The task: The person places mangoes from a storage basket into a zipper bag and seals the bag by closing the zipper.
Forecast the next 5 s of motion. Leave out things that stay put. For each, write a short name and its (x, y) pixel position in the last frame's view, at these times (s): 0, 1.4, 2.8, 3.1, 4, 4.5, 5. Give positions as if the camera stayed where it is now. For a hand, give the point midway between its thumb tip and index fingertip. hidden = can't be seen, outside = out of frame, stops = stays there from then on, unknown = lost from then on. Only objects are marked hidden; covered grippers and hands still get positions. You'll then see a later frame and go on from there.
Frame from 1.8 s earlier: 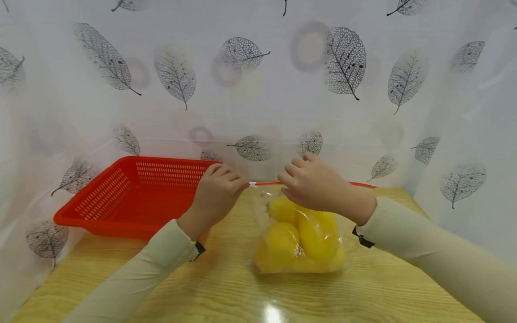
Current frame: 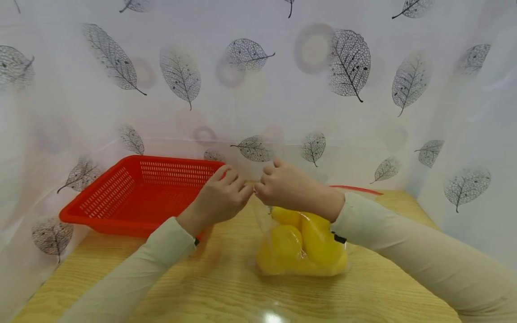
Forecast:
left hand: (245, 189) (245, 195) (258, 196) (258, 196) (257, 197) stops
right hand: (265, 192) (291, 196) (289, 196) (291, 196) (308, 197) (320, 198) (330, 198)

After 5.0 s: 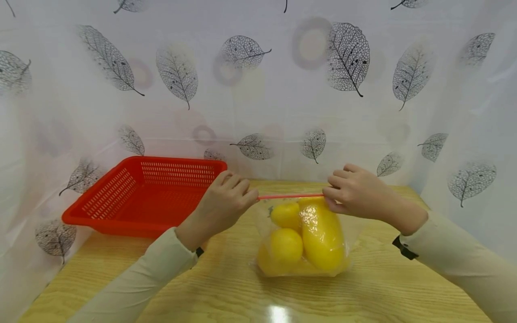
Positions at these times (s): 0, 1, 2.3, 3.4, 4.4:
clear zipper bag of yellow mangoes: (305, 234) (304, 235) (305, 235) (302, 208) (318, 229)
left hand: (252, 197) (249, 198) (247, 197) (273, 198) (275, 209)
right hand: (328, 196) (355, 197) (376, 197) (360, 171) (363, 207)

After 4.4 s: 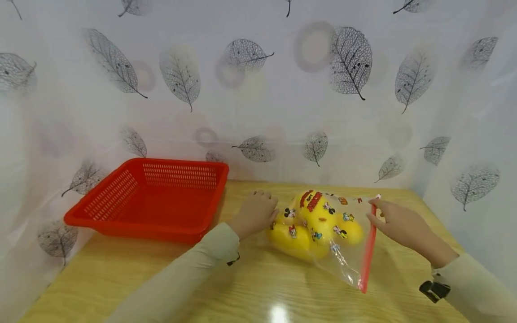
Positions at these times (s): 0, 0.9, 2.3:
clear zipper bag of yellow mangoes: (320, 231) (330, 240) hidden
left hand: (277, 211) (289, 221) unknown
right hand: (366, 210) (367, 229) unknown

